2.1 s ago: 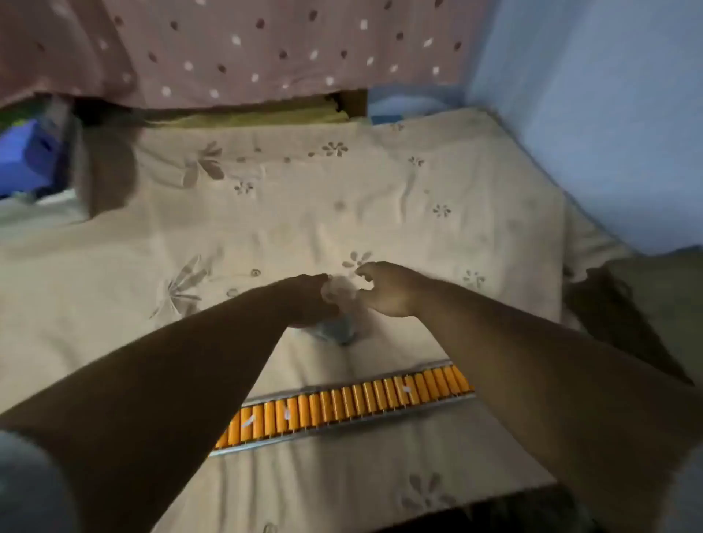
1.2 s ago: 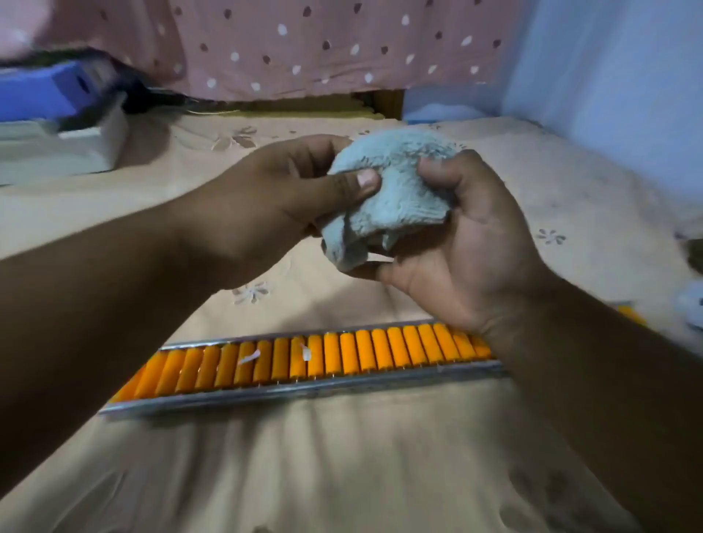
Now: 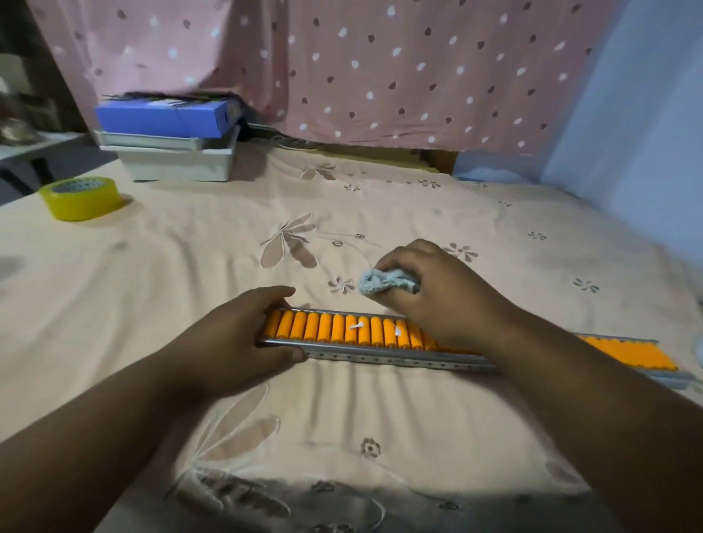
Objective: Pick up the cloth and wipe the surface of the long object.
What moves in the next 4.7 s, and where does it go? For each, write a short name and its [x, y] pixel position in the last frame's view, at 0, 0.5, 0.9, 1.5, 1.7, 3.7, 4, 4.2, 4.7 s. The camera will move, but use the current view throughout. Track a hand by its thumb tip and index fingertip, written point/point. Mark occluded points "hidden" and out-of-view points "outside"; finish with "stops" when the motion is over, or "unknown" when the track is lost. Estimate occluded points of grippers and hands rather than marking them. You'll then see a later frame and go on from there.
light blue cloth: [387, 282] [352, 331] [387, 262] [391, 313] [434, 259] hidden hidden hidden hidden
left hand: [301, 357]/[296, 288] [300, 357]/[294, 287] [299, 359]/[292, 292] [300, 362]/[293, 297] [298, 371]/[293, 302] unknown
right hand: [373, 289]/[375, 272] [365, 340]/[343, 314] [380, 270]/[380, 259] [398, 320]/[387, 311] [429, 272]/[425, 257] unknown

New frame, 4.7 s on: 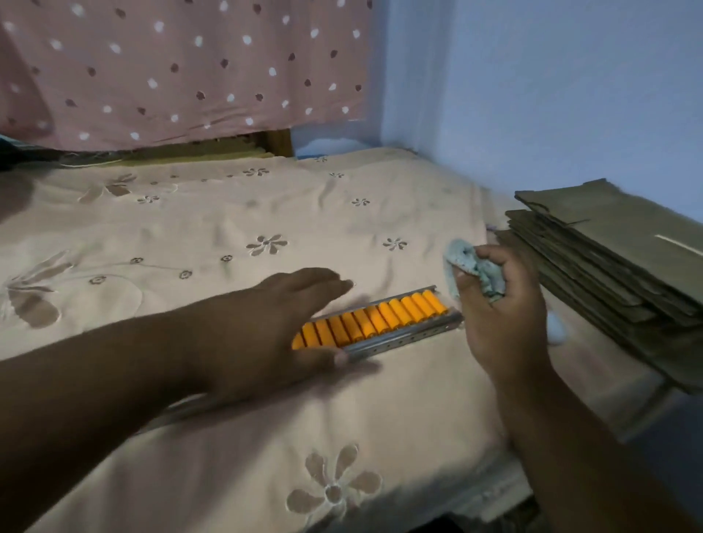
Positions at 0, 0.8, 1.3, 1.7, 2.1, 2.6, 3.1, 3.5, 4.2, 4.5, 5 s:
light blue cloth: hidden [429, 287] [370, 317] [423, 288] [356, 308] [312, 331] [209, 381] [250, 320] [222, 352] [149, 370] [39, 427]

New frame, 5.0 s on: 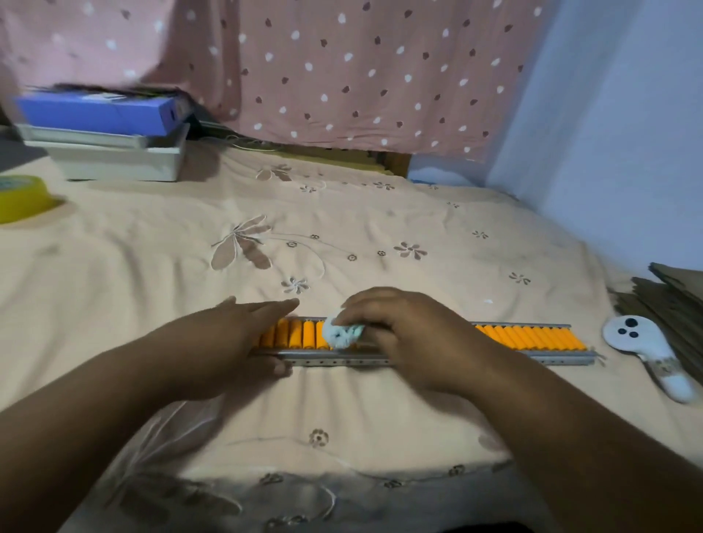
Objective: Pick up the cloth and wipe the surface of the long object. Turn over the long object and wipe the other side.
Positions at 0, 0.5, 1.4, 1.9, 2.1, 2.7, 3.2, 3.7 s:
light blue cloth: [342, 333] [266, 345] [264, 391] [573, 400] [639, 407] [646, 389] [520, 314] [328, 300]
left hand: [292, 364]/[301, 296] [247, 371]/[222, 317] [223, 375]/[217, 303] [510, 348]/[511, 296] [597, 361]/[595, 314] [521, 380]/[533, 324] [300, 377]/[318, 309] [173, 374]/[180, 300]
right hand: [360, 332]/[337, 323] [291, 357]/[258, 338] [292, 379]/[258, 371] [571, 413]/[593, 382] [661, 421]/[654, 390] [695, 394]/[651, 367] [524, 324]/[513, 302] [345, 314]/[327, 289]

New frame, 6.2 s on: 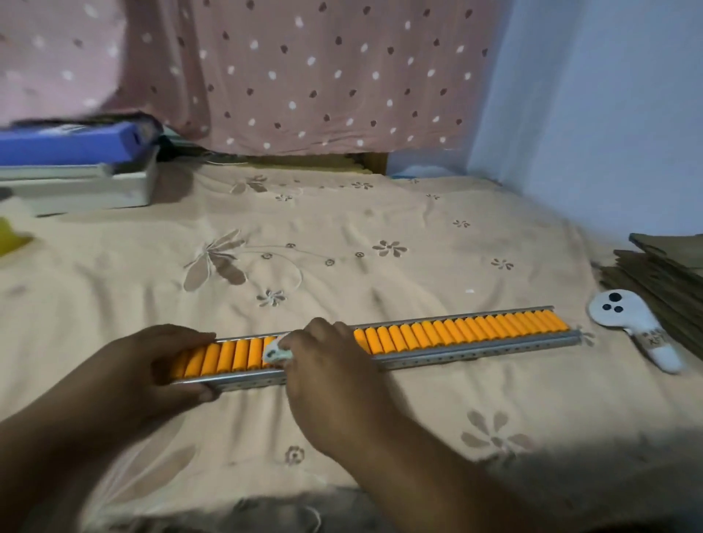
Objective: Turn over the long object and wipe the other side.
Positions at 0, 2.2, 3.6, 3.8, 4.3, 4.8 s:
light blue cloth: [278, 352] [452, 335] [535, 286] [536, 321] [514, 327] [502, 340]
right hand: [296, 369]/[283, 362] [453, 346]/[443, 326] [554, 299]/[532, 288] [574, 343]/[536, 325] [556, 353]/[514, 335] [513, 344]/[495, 339]

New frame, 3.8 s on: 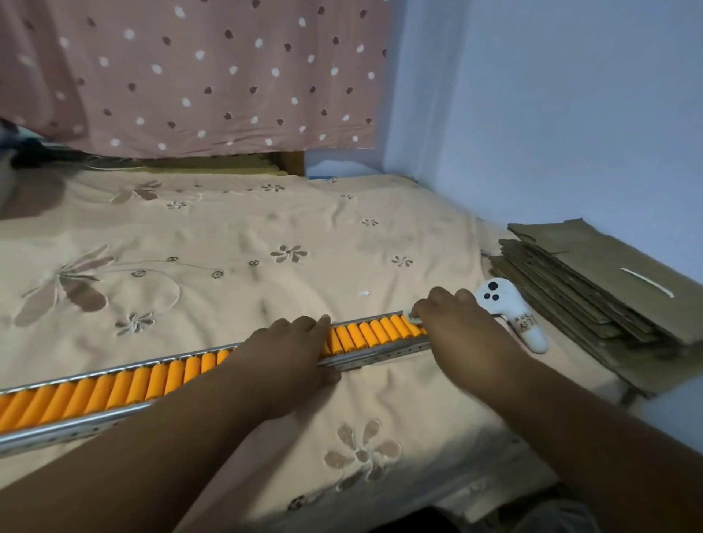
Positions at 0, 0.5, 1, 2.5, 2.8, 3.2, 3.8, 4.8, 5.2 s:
light blue cloth: [416, 318] [392, 327] [374, 343] [277, 357] [236, 347] [199, 351] [139, 375] [51, 384] outside
left hand: [341, 368]/[332, 308] [340, 371]/[331, 310] [339, 376]/[322, 338] [217, 411]/[213, 326] [190, 410]/[199, 325] [187, 421]/[186, 330] [139, 427]/[145, 340] [43, 451]/[46, 343] [17, 454]/[39, 361]
right hand: [450, 336]/[417, 322] [431, 348]/[391, 335] [385, 346]/[368, 343] [289, 349]/[268, 351] [272, 373]/[229, 360] [217, 352]/[191, 347] [173, 399]/[131, 389] [82, 429]/[44, 403] [35, 380]/outside

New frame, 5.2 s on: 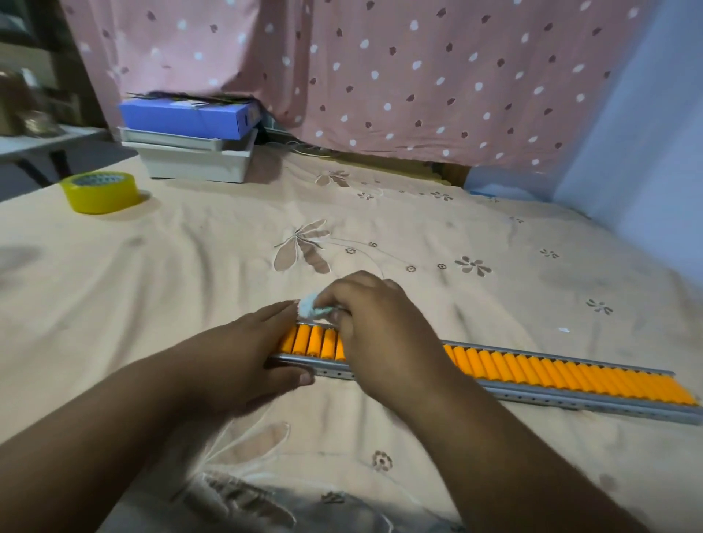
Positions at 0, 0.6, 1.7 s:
light blue cloth: [314, 308] [269, 307] [466, 354]
left hand: [313, 375]/[319, 307] [282, 378]/[279, 288] [323, 384]/[312, 309]
right hand: [338, 323]/[313, 305] [294, 320]/[266, 306] [470, 365]/[458, 328]

